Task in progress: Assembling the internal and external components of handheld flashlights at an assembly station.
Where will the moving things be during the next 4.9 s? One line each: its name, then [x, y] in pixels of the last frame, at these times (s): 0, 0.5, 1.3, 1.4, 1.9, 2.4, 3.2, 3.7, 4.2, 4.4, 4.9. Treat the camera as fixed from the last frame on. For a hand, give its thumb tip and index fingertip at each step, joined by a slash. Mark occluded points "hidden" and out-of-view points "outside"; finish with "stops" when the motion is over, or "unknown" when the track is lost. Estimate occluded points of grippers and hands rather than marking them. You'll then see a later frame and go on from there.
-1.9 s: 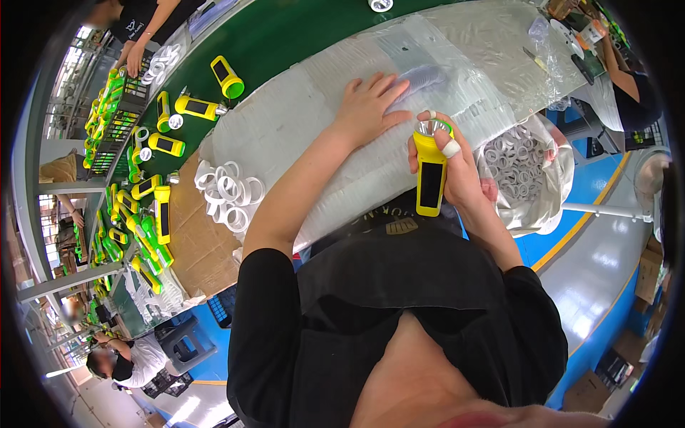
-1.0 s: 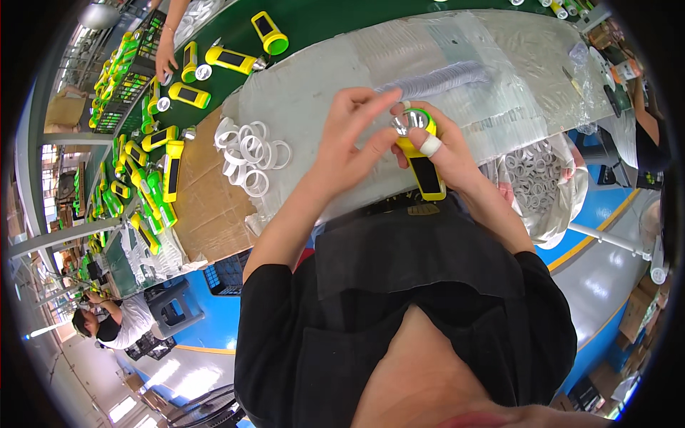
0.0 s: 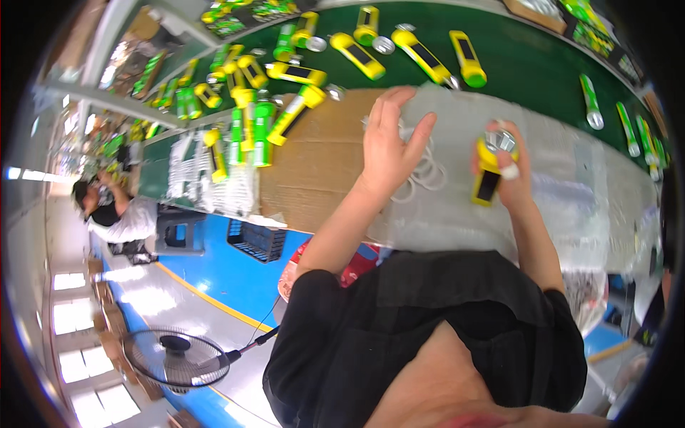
yellow and green flashlight: [491, 168] [498, 182] [509, 167] [509, 164] [507, 165] [513, 171] stops
white plastic ring: hidden [387, 114] [461, 155] [462, 154] [487, 130] [500, 140] [527, 146] [528, 138] [523, 128] [523, 129] [531, 137]
left hand: [431, 123]/[415, 98] [396, 119]/[380, 104] [456, 168]/[464, 138] [457, 169]/[464, 146] [493, 155]/[493, 135] [508, 172]/[516, 145] [537, 179]/[537, 151] [541, 174]/[536, 149] [537, 171]/[533, 143] [535, 169]/[530, 143] [538, 176]/[540, 134]
right hand: [498, 154]/[485, 127] [492, 169]/[488, 140] [516, 143]/[511, 122] [509, 142]/[509, 122] [490, 148]/[496, 124] [520, 161]/[527, 123] [540, 174]/[548, 145] [533, 165]/[547, 142] [528, 150]/[547, 130] [533, 152]/[546, 128] [536, 150]/[543, 134]

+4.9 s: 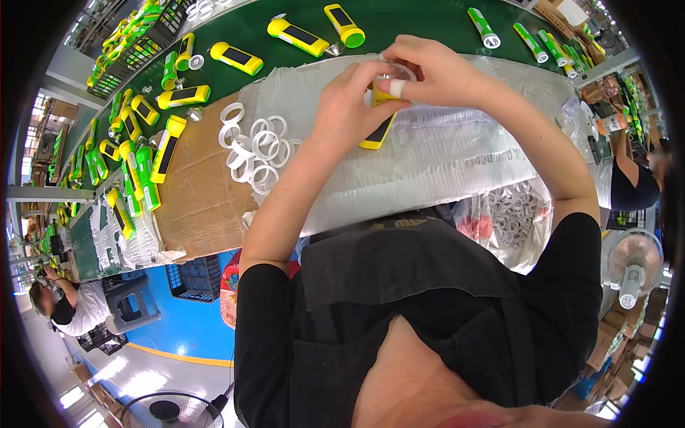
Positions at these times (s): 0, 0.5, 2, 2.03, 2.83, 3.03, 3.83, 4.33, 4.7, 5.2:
yellow and green flashlight: [381, 116] [397, 73] hidden hidden [521, 40] stops
yellow and green flashlight: [344, 26] [344, 26] [406, 148] [405, 155] [430, 156] [412, 163] [401, 179] [388, 146] [386, 153] [379, 162]
white plastic ring: [395, 78] [417, 57] hidden hidden [532, 54] stops
left hand: [404, 108]/[386, 65] [393, 101]/[386, 69] [379, 125]/[389, 113] [382, 136]/[392, 122] [399, 128]/[403, 100] [392, 141]/[403, 121] [368, 157]/[381, 135] [380, 120]/[381, 98] [386, 133]/[382, 100] [365, 135]/[379, 119]
right hand: [389, 83]/[393, 65] [419, 48]/[411, 45] [374, 138]/[362, 122] [374, 147]/[362, 131] [419, 135]/[398, 127] [395, 144]/[377, 136] [371, 153]/[355, 142] [365, 146]/[357, 115] [369, 163]/[361, 116] [360, 150]/[350, 123]

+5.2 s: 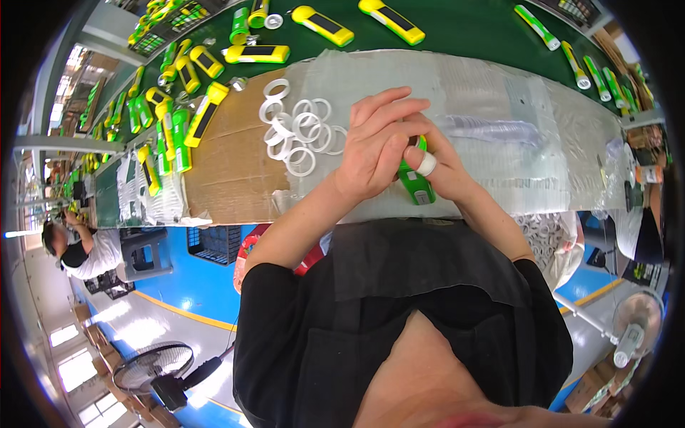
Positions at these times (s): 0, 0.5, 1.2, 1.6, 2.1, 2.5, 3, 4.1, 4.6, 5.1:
yellow and green flashlight: [415, 171] [400, 111] [407, 111] [416, 116] [424, 116] stops
white plastic ring: [277, 89] [280, 91] [396, 77] [424, 80] [440, 87] [441, 91] [438, 81] [438, 77] [433, 75] [431, 79]
left hand: [406, 136]/[423, 121] [287, 88]/[275, 67] [397, 104]/[399, 80] [421, 116]/[421, 86] [446, 115]/[434, 87] [445, 119]/[435, 91] [447, 105]/[433, 79] [447, 107]/[435, 80] [447, 101]/[429, 78] [444, 103]/[427, 78]
right hand: [399, 149]/[393, 119] [388, 97]/[384, 75] [412, 79]/[399, 51] [433, 96]/[428, 58] [461, 103]/[443, 76] [453, 107]/[446, 79] [437, 89]/[442, 62] [430, 92]/[449, 72] [427, 87]/[445, 66] [429, 87]/[431, 56]

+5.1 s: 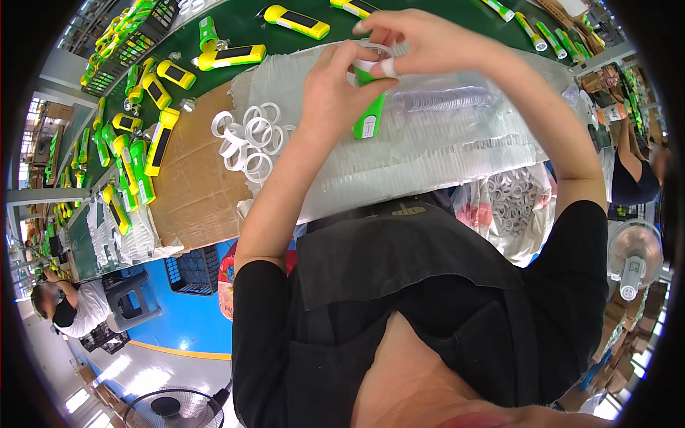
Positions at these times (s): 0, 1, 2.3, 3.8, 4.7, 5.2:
yellow and green flashlight: [370, 98] [279, 27] [274, 7] stops
yellow and green flashlight: [355, 7] outside [416, 147] [353, 98] [369, 99] [382, 106]
white plastic ring: [374, 58] hidden [269, 21] stops
white plastic ring: hidden hidden hidden hidden [345, 73] [386, 76]
left hand: [391, 78]/[370, 57] [239, 5]/[238, 7] [392, 101]/[404, 89] [271, 117]/[254, 115] [352, 101]/[348, 71] [395, 99]/[384, 72]
right hand: [373, 66]/[370, 38] [352, 18]/[362, 2] [402, 110]/[383, 101] [342, 84]/[332, 65] [360, 85]/[350, 50] [403, 87]/[392, 64]

